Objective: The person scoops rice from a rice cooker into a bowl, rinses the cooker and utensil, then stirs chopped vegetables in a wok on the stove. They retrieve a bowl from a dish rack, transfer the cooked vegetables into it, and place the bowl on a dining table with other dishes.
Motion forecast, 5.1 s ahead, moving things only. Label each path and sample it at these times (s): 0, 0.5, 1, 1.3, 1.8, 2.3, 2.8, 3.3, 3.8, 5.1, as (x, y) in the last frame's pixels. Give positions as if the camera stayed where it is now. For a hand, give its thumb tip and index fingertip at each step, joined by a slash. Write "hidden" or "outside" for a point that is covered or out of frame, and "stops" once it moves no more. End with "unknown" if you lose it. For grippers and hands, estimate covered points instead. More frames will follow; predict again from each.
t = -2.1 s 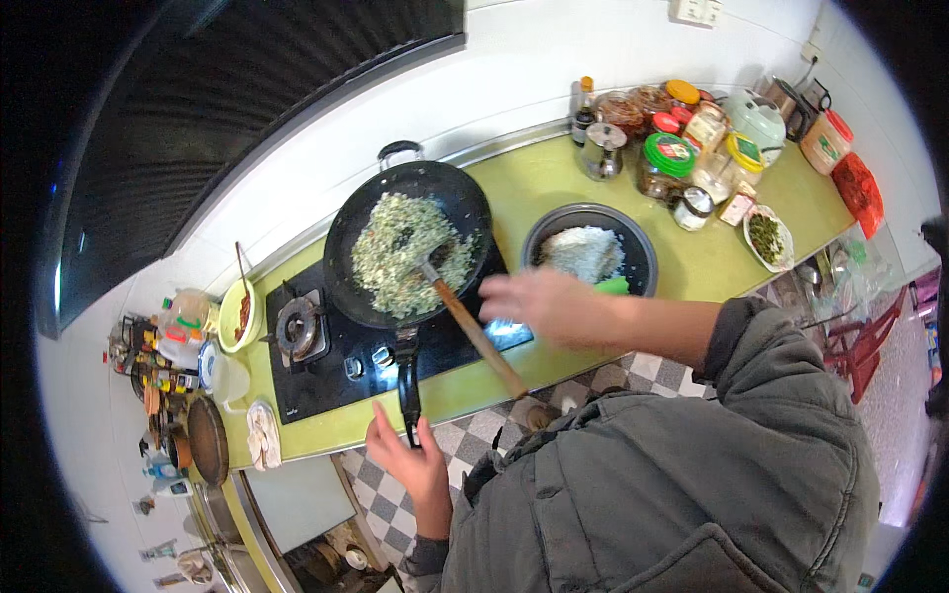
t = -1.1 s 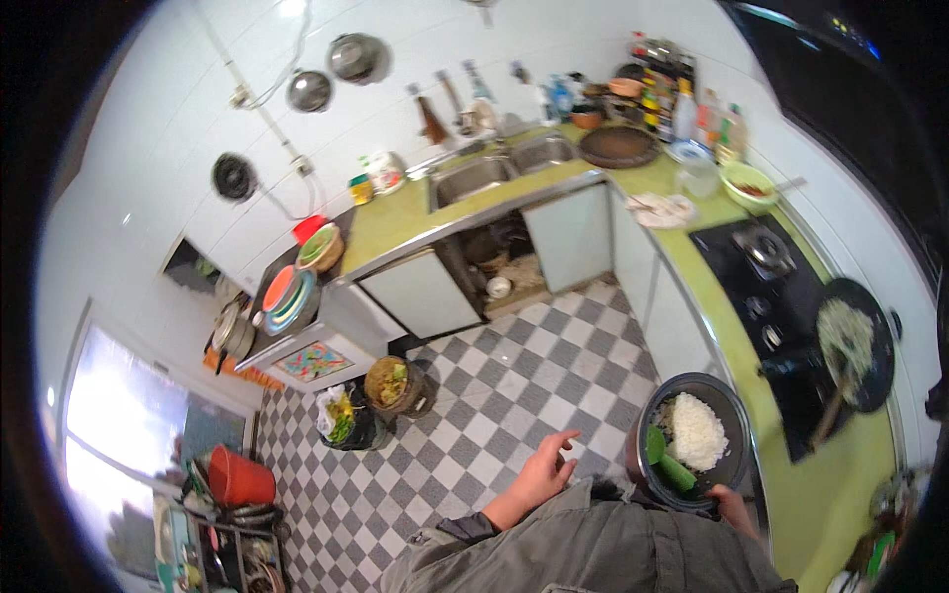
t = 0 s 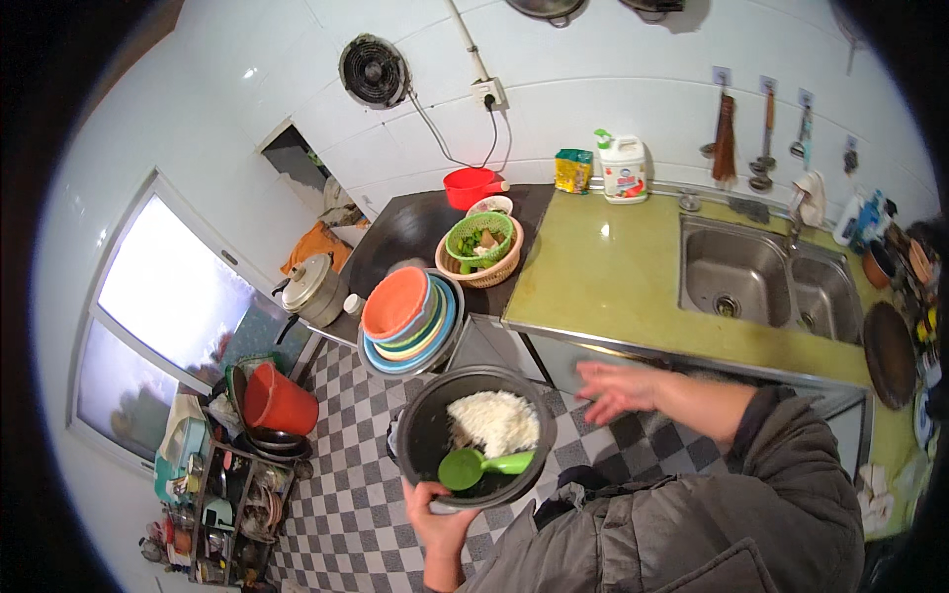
black rice cooker inner pot: (474, 436) (406, 368) (401, 363) (416, 340) (498, 288) (550, 255) (532, 250) (546, 247) (552, 237) (511, 246)
green plastic rice scoop: (477, 467) (419, 392) (414, 391) (424, 363) (488, 315) (511, 302) (533, 229) (553, 277) (554, 269) (580, 212)
red plastic dipper: (470, 187) (470, 187) (467, 183) (504, 176) (591, 240) (612, 183) stops
clump of cooked white rice: (495, 421) (421, 329) (416, 333) (432, 297) (519, 247) (561, 206) (546, 209) (561, 206) (552, 206) (601, 195)
left hand: (481, 496)/(448, 494) (383, 428)/(362, 427) (401, 425)/(371, 425) (407, 394)/(362, 378) (488, 331)/(457, 317) (552, 299)/(527, 275) (526, 292)/(506, 267) (538, 284)/(522, 252) (535, 271)/(525, 243) (496, 284)/(480, 257)
right hand: (585, 377)/(580, 370) (519, 204)/(533, 196) (502, 183)/(505, 187) (545, 163)/(548, 168) (668, 291)/(667, 286) (553, 319)/(548, 304) (570, 245)/(548, 227) (571, 275)/(559, 273) (571, 264)/(559, 269) (609, 240)/(595, 221)

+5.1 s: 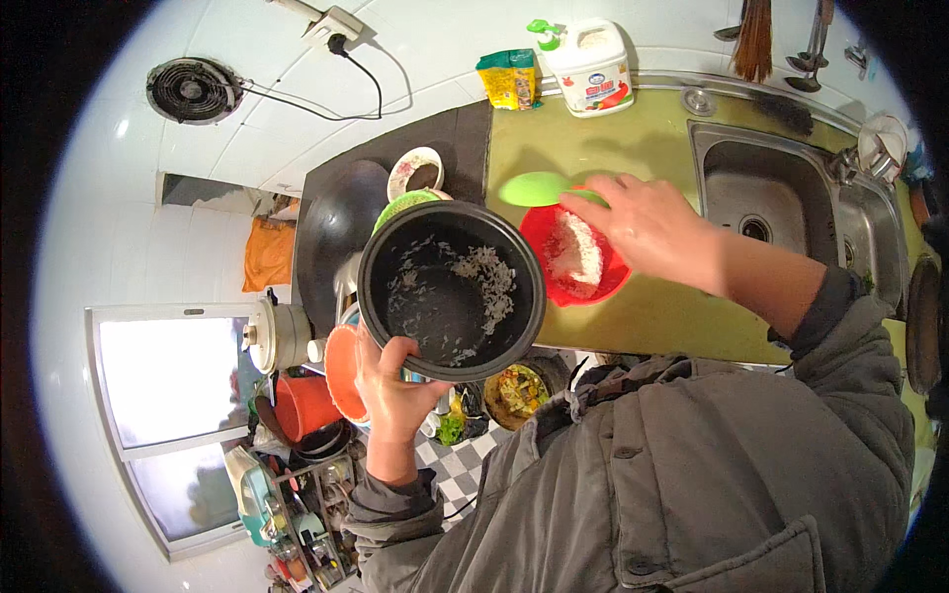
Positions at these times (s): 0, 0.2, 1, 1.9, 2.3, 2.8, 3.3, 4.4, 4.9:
black rice cooker inner pot: (451, 291) (470, 285) (491, 291) (481, 262) (471, 257) (468, 256) (473, 257) (465, 241) (485, 234)
green plastic rice scoop: (544, 190) (491, 227) (474, 272) (448, 223) (485, 249) (460, 296) (478, 219) (544, 252) (521, 251)
left hand: (450, 369)/(412, 356) (472, 368)/(436, 358) (489, 385)/(446, 374) (472, 365)/(446, 336) (471, 360)/(445, 334) (469, 368)/(448, 339) (472, 366)/(464, 338) (474, 310)/(468, 316) (492, 301)/(482, 304)
right hand: (603, 239)/(573, 208) (548, 270)/(518, 248) (528, 282)/(528, 274) (509, 250)/(502, 234) (542, 264)/(522, 251) (528, 284)/(521, 280) (531, 244)/(523, 234) (570, 268)/(566, 257) (571, 279)/(568, 269)

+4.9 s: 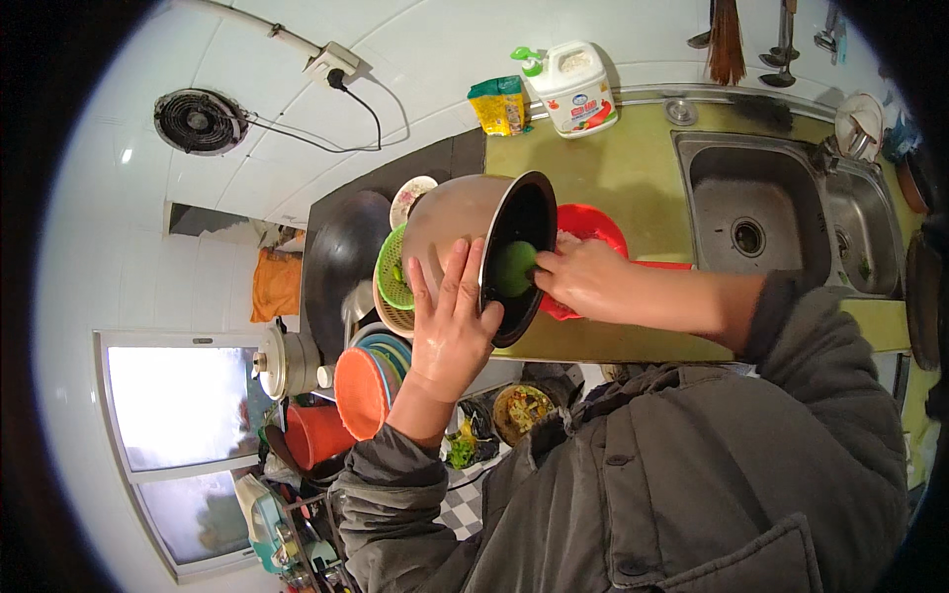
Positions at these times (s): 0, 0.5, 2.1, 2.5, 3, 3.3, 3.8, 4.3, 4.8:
black rice cooker inner pot: (482, 252) (468, 252) (585, 271) (775, 207) (768, 222) (762, 222) (745, 229) (757, 221) (757, 221)
green plastic rice scoop: (517, 268) (537, 240) (611, 285) (779, 232) (769, 244) (765, 241) (754, 237) stops
green vegetable scraps: (864, 270) (864, 270) (864, 270) (864, 270) (864, 270) (848, 270) (829, 280) (808, 275) (845, 247)
left hand: (491, 315)/(482, 318) (465, 335)/(447, 317) (538, 358)/(517, 345) (731, 259)/(734, 241) (733, 264)/(734, 248) (726, 271)/(725, 254) (717, 289)/(711, 265) (717, 301)/(696, 255) (654, 405)/(628, 379)
right hand: (567, 292)/(563, 283) (568, 235)/(555, 235) (749, 202)/(750, 181) (829, 187)/(825, 161) (865, 262)/(859, 252) (849, 280)/(844, 269) (827, 290)/(824, 278) (810, 289)/(799, 277) (837, 256)/(833, 249)

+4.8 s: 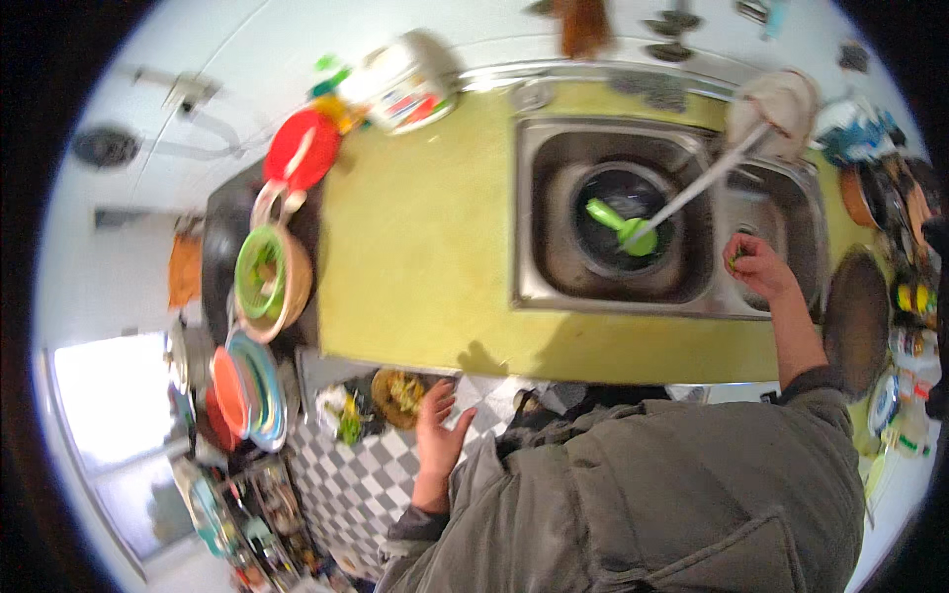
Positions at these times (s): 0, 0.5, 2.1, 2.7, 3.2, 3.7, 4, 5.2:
black rice cooker inner pot: (624, 218) (624, 218) (624, 218) (612, 225) (635, 220) (644, 233) (640, 209) (660, 216)
green plastic rice scoop: (626, 230) (626, 230) (626, 230) (626, 230) (626, 230) (626, 230) (626, 230) (644, 240)
green vegetable scraps: (735, 261) (344, 437) hidden hidden hidden hidden hidden hidden
left hand: (475, 413)/(448, 386) (444, 517)/(423, 509) (629, 194)/(643, 195) (566, 240)/(561, 239) (578, 254)/(580, 241) (583, 254)/(584, 243) (580, 240)/(579, 232) (596, 249)/(591, 239)
right hand: (728, 268)/(724, 259) (351, 436)/(341, 435) (655, 190)/(638, 198) (623, 200)/(616, 202) (567, 228)/(564, 226) (601, 235)/(603, 231) (598, 244)/(603, 227) (755, 184)/(746, 180)

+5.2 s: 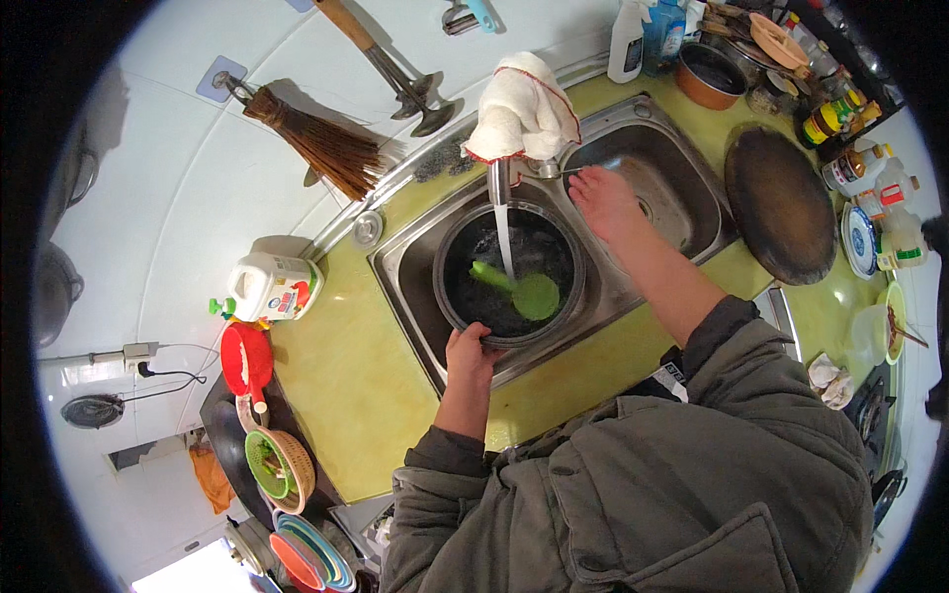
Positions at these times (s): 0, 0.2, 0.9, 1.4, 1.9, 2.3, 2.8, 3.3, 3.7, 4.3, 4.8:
black rice cooker inner pot: (509, 274) (501, 272) (481, 281) (476, 287) (472, 293) (451, 312) (342, 388) (285, 376) stops
green plastic rice scoop: (522, 291) (528, 294) (537, 290) (519, 302) (504, 307) (475, 330) (360, 402) (295, 386) (288, 394) stops
translucent plastic dipper: (869, 332) (869, 332) (866, 333) (834, 254) (711, 188) (581, 250) (516, 255) (508, 262) (502, 252) (499, 260) (495, 263)
left hand: (484, 327)/(477, 320) (472, 331)/(468, 323) (446, 338)/(454, 320) (443, 344)/(440, 343) (442, 353)/(440, 346) (432, 372)/(434, 366) (359, 434)/(361, 426) (300, 407)/(306, 405) (419, 352)/(432, 341) (518, 285)/(531, 290) (506, 299)/(515, 297)
right hand: (588, 168)/(582, 168) (609, 193)/(607, 183) (864, 347)/(852, 347) (843, 297)/(836, 298) (724, 240)/(744, 240) (629, 245)/(631, 256) (560, 248)/(564, 258) (554, 259)/(554, 267) (547, 268)/(541, 270) (540, 307)/(530, 295) (556, 291)/(548, 264)

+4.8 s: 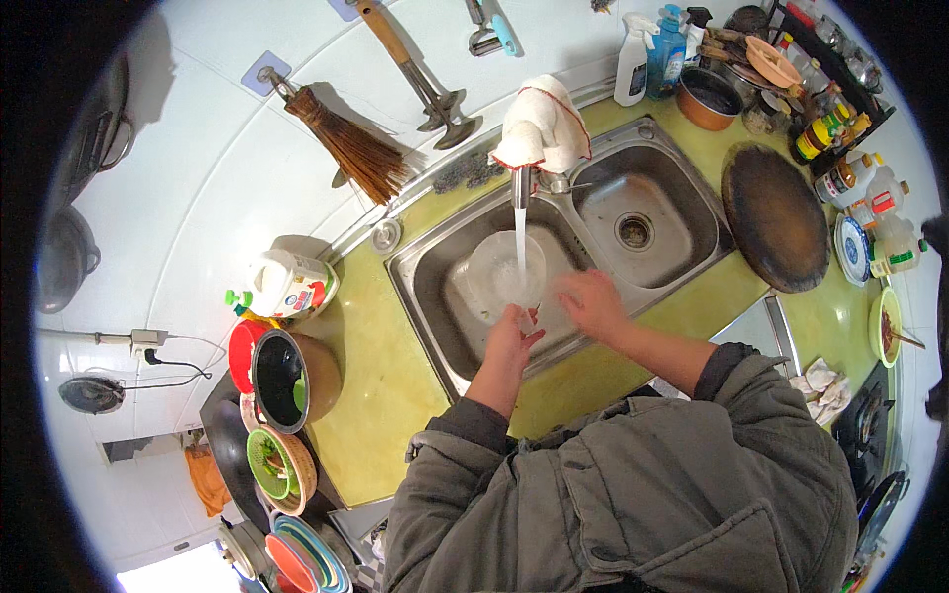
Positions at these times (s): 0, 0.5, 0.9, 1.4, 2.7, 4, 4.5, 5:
translucent plastic dipper: (507, 271) (510, 280) (515, 284) (519, 282) (770, 419) (856, 437) stops
wooden-handled spatula: (837, 566) (837, 566) (837, 566) (837, 566) (837, 566) hidden (866, 563) (847, 558)
left hand: (516, 307)/(525, 305) (516, 324)/(517, 319) (517, 326)/(521, 324) (520, 326)/(523, 324) (690, 375)/(691, 379) (793, 446)/(782, 443) (794, 504)/(785, 503) (825, 551)/(816, 551)
right hand: (565, 298)/(557, 273) (592, 231)/(587, 185) (592, 232)/(590, 187) (598, 227)/(590, 186) (652, 501)/(646, 500) unknown

